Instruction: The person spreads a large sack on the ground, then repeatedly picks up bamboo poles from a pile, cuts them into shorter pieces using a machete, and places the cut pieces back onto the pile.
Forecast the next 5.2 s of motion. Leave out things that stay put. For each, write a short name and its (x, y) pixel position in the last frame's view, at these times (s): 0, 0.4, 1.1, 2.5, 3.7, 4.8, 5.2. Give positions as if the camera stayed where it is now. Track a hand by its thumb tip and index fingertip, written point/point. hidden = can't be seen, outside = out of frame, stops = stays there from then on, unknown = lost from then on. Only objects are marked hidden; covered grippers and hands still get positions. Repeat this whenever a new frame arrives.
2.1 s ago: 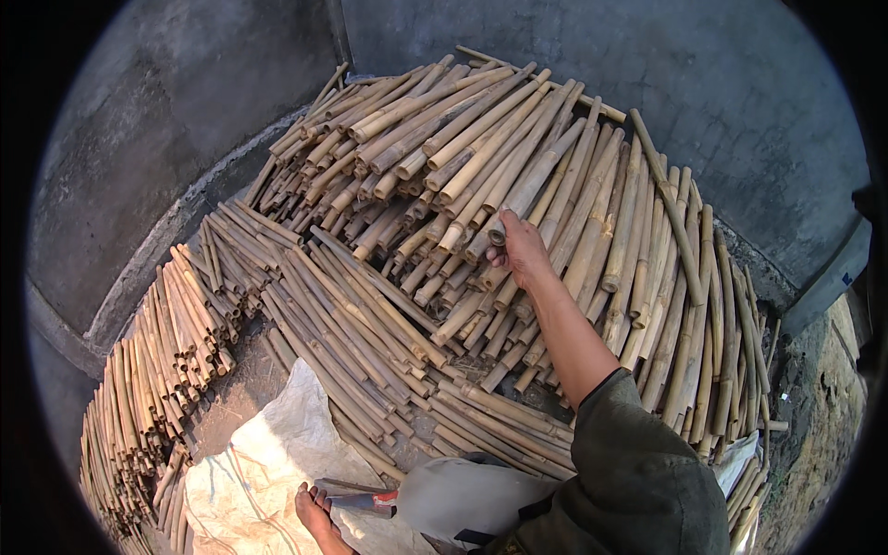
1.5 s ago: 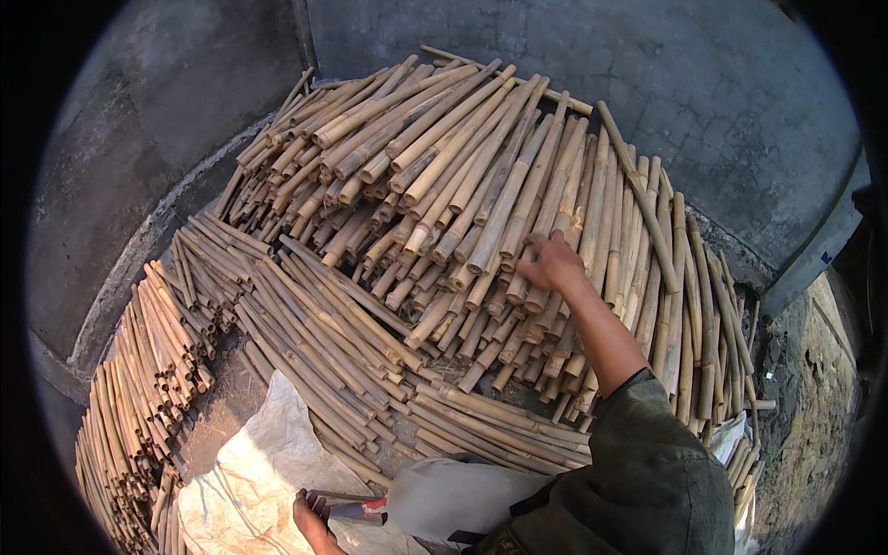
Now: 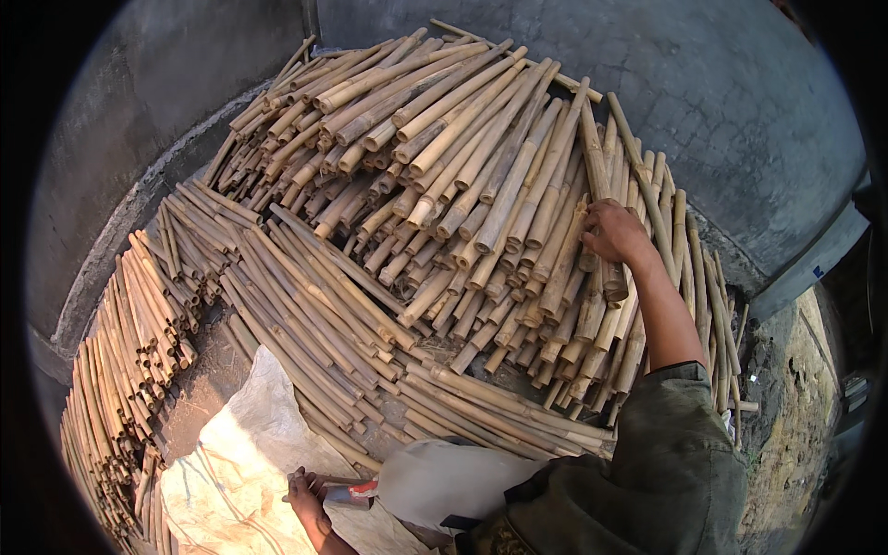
machete with red handle: (344, 494) (344, 494) (344, 494) (344, 494) (344, 494) (245, 448) (223, 423)
long brownish bamboo pole: (601, 191) (646, 203) (646, 203) (646, 203) hidden hidden hidden
tan bamboo pole with node near its end: (568, 222) (569, 204) (606, 201) (567, 165) outside outside (224, 541)
left hand: (295, 473)/(301, 468) (303, 473)/(308, 466) (309, 474)/(315, 468) (315, 468)/(321, 462) unknown
right hand: (584, 234)/(590, 227) (551, 225)/(571, 202) (604, 224)/(606, 216) (567, 188)/(555, 198) (370, 472)/(343, 446) (317, 450)/(311, 444) (291, 445)/(285, 438)

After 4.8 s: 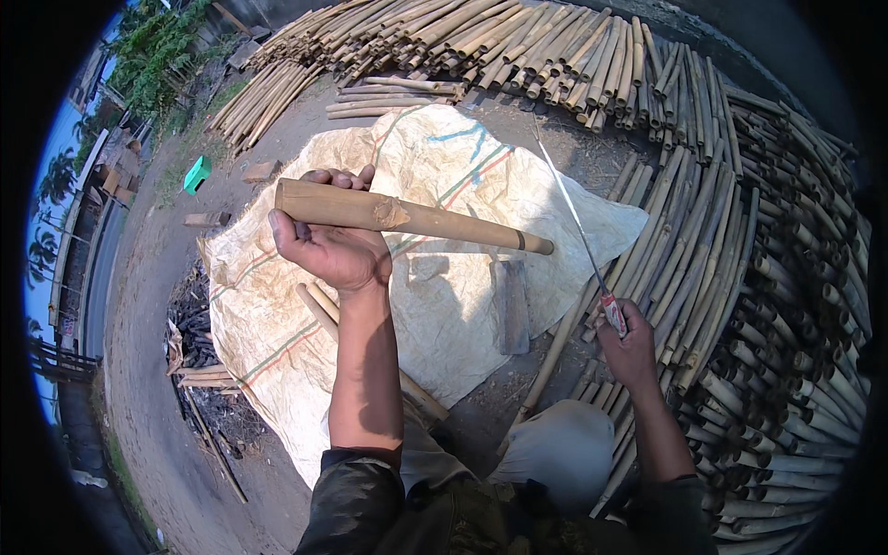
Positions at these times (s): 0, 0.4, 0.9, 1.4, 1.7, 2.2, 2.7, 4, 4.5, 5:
machete with red handle: (579, 229) (624, 212) (514, 191) (521, 164) (523, 188) (588, 154) (518, 220) (552, 225) (520, 178) (531, 237)
tan bamboo pole with node near its end: (416, 219) (486, 222) (522, 227) (514, 232) (522, 236) (510, 235) (501, 237) (524, 218) (522, 219) (492, 234)
left hand: (263, 217)/(319, 175) (361, 187)/(398, 152) (437, 189)/(456, 168) (441, 201)/(458, 175) (454, 211)/(472, 184) (433, 210)/(455, 189) (420, 211)/(440, 188) (489, 190)/(469, 168) (500, 195)/(446, 184) (464, 198)/(441, 196)
right hand: (602, 321)/(603, 310) (626, 306)/(627, 293) (540, 306)/(553, 286) (562, 313)/(569, 289) (549, 312)/(557, 304) (582, 324)/(585, 302) (544, 304)/(547, 306) (561, 309)/(572, 306) (550, 319)/(555, 307) (548, 293)/(557, 302)

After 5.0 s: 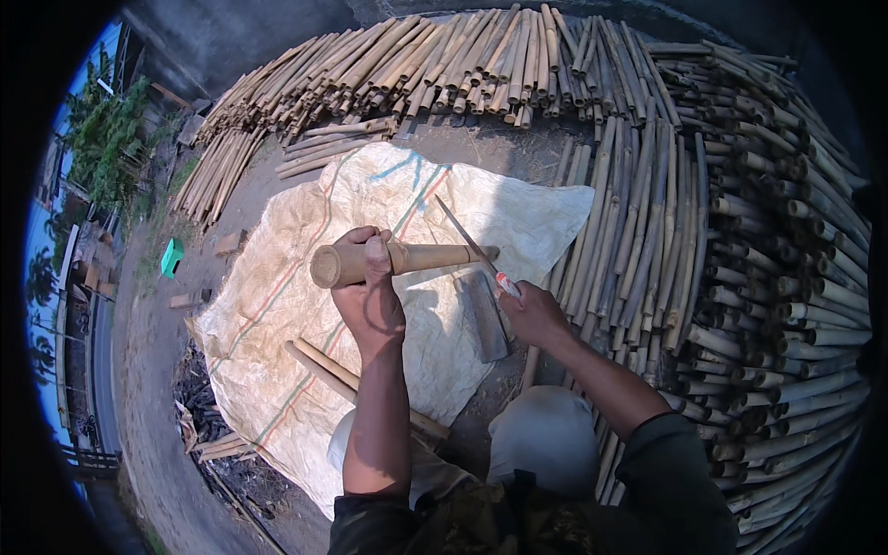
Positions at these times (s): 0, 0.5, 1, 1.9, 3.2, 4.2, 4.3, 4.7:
machete with red handle: (475, 247) (458, 322) (486, 320) (471, 332) (477, 322) (486, 319) (487, 319) (482, 311)
tan bamboo pole with node near its end: (413, 258) (351, 347) (361, 370) (362, 386) (356, 386) (356, 381) stops
left hand: (377, 234)/(365, 236) (174, 364)/(197, 361) (185, 419)/(210, 395) (203, 448)/(214, 411) (199, 454)/(208, 413) (195, 444)/(213, 401) (194, 443)/(212, 401) (196, 437)/(218, 398)
right hand: (503, 295)/(515, 301) (499, 364)/(505, 359) (513, 361)/(521, 358) (510, 368)/(515, 361) (508, 364)/(515, 359) (511, 351)/(520, 352) stops

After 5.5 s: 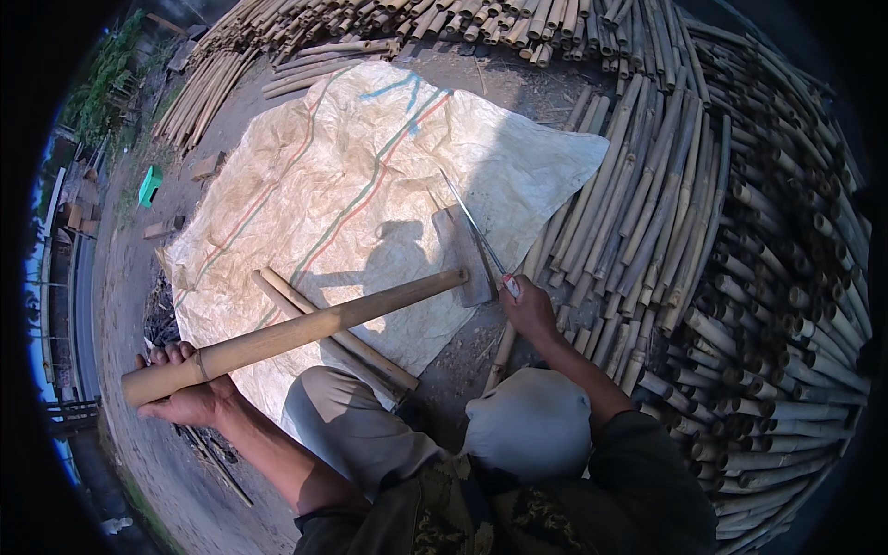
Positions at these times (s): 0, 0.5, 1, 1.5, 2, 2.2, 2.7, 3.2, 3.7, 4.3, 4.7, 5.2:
machete with red handle: (480, 236) (471, 248) (464, 242) (460, 257) stops
tan bamboo pole with node near its end: (308, 327) (321, 317) (293, 284) (324, 321) (347, 308) (345, 311) (344, 316) (353, 275) hidden hidden hidden (352, 270)
pale bamboo pole with middle node: hidden hidden hidden hidden hidden hidden hidden hidden (802, 481) (790, 481) (816, 461) (619, 171)
short tan bamboo pole: (340, 333) (340, 333) (340, 333) (340, 333) (340, 333) (316, 322) (321, 316) (336, 282) hidden hidden hidden hidden
short tan bamboo pole: (329, 345) (329, 345) (329, 345) (329, 345) (329, 345) (301, 330) (308, 325) (324, 291) hidden hidden hidden hidden
left hand: (142, 417)/(141, 350) (154, 408)/(156, 351) (257, 289)/(247, 273) (304, 290)/(300, 296) (368, 316)/(328, 335) (369, 315)/(332, 333) (357, 315)/(325, 337) (371, 291)/(333, 289) (406, 225)/(386, 221) (452, 240)/(444, 232) (465, 182)/(462, 179) outside
right hand: (503, 288)/(512, 288) (499, 298)/(506, 292) (489, 293)/(503, 290) (492, 311)/(502, 287) (553, 351)/(562, 335) (559, 363)/(565, 348) (562, 364)/(569, 349) (600, 363)/(612, 345) (767, 452)/(782, 458) (761, 477)/(756, 475) (750, 443)/(748, 440) (627, 371)/(640, 345)

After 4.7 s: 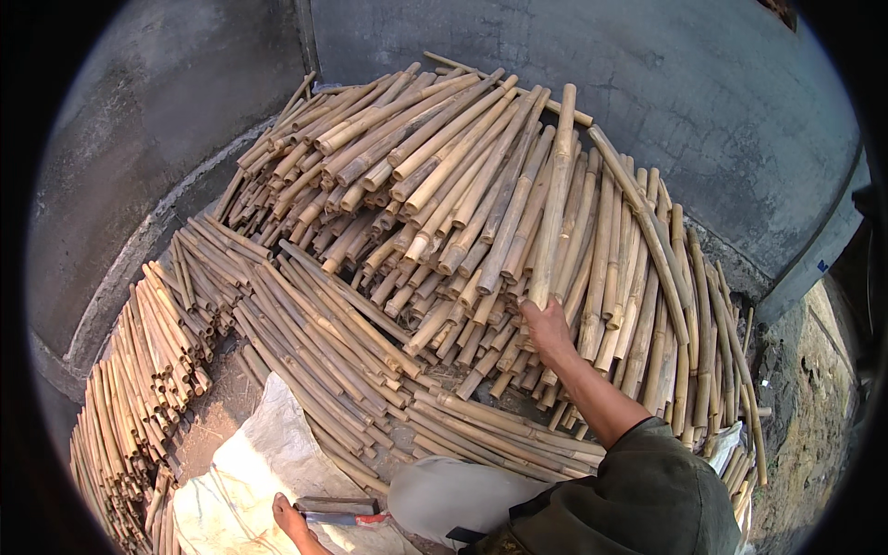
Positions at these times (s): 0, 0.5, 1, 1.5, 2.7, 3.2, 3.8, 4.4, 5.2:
machete with red handle: (341, 519) (341, 519) (334, 518) (348, 480) (342, 505) (338, 511) (331, 505) (345, 496) (334, 499)
pale bamboo pole with middle node: (555, 201) (237, 472) outside outside outside outside outside outside outside
left hand: (279, 494)/(279, 493) (124, 502)/(125, 468) unknown
right hand: (524, 297)/(527, 294) (420, 439)/(403, 423) (391, 524)/(362, 501) (397, 491)/(391, 479) (382, 502)/(385, 493) (378, 508)/(383, 500) (382, 503)/(385, 496) (383, 493)/(387, 484) (379, 494)/(381, 487)

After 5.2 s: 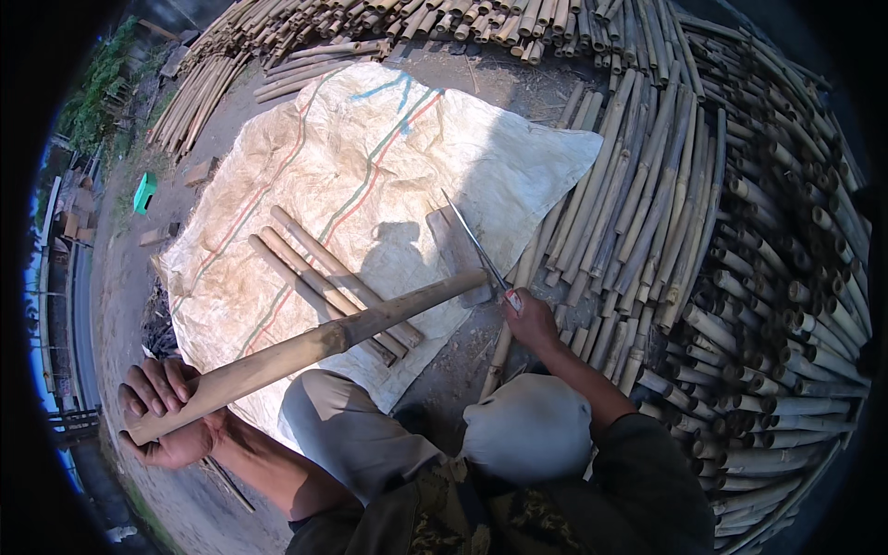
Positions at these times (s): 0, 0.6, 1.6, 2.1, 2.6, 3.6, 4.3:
machete with red handle: (480, 250) (465, 259) (462, 265) (465, 257) (480, 171) (454, 160) (443, 194)
pale bamboo pole with middle node: (330, 337) (313, 333) (332, 342) (332, 350) (355, 203) (408, 185) (413, 212)
left hand: (124, 441)/(140, 410) (119, 411)/(134, 394) (125, 412)/(152, 434) (121, 420)/(153, 441) (160, 221)/(210, 203) (248, 163)/(315, 173) (220, 226)/(294, 233)
right hand: (504, 302)/(512, 300) (492, 305)/(500, 306) (500, 303)/(508, 299) (503, 298)/(512, 293) (512, 254)/(520, 248) (503, 250)/(514, 241) (487, 259)/(498, 256)

